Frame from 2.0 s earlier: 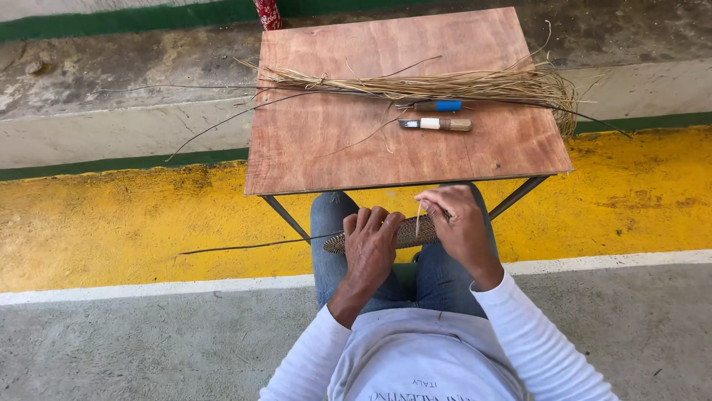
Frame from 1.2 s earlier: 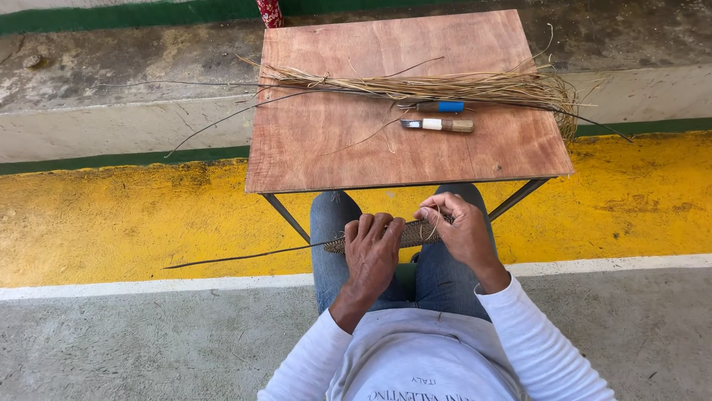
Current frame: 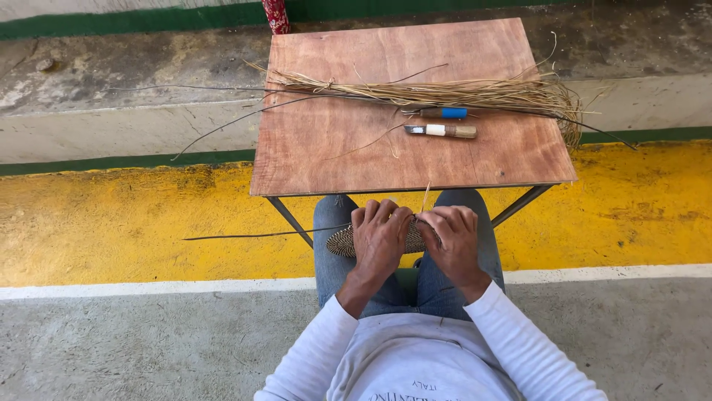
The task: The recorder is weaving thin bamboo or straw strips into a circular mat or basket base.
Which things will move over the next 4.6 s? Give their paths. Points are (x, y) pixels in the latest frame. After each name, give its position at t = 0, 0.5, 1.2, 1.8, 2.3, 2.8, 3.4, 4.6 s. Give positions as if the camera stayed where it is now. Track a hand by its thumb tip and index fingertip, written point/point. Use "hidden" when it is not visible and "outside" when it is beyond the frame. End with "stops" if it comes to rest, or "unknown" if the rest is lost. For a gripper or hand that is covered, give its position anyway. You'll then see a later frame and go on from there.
thin pale weaving strip: (425, 200) (420, 239) (433, 216) (429, 217) (427, 213) (414, 238) (426, 227) (424, 220)
left hand: (412, 218)/(409, 212) (416, 218)/(406, 217) (401, 228)/(411, 213) (404, 229)/(407, 218) (406, 222)/(404, 214) (410, 222)/(401, 220) (403, 228)/(400, 220) (404, 233)/(400, 226)
right hand: (419, 225)/(421, 215) (428, 281)/(425, 277) (428, 202)/(427, 195) (424, 209)/(424, 199) (428, 216)/(423, 191) (418, 269)/(414, 264) (430, 210)/(426, 201) (417, 217)/(413, 200)

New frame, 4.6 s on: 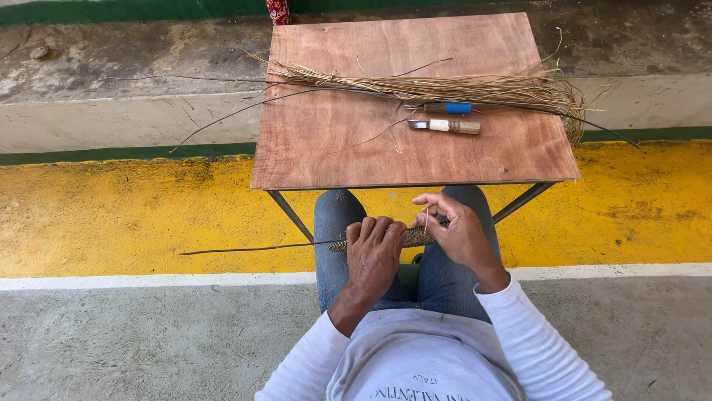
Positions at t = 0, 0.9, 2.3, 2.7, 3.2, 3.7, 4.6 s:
thin pale weaving strip: (426, 221) (412, 231) (427, 283) (422, 267) (418, 230) (440, 236) (444, 201)
left hand: (406, 234)/(402, 226) (406, 228)/(399, 226) (379, 264)/(372, 258) (376, 259)/(367, 253) (393, 227)/(385, 224) (394, 219)/(390, 215) (390, 224)/(395, 215)
right hand: (419, 218)/(415, 201) (412, 257)/(409, 251) (417, 251)/(427, 243) (429, 247)/(434, 232) (433, 228)/(431, 216) (431, 222)/(430, 210) (457, 179)/(461, 168)

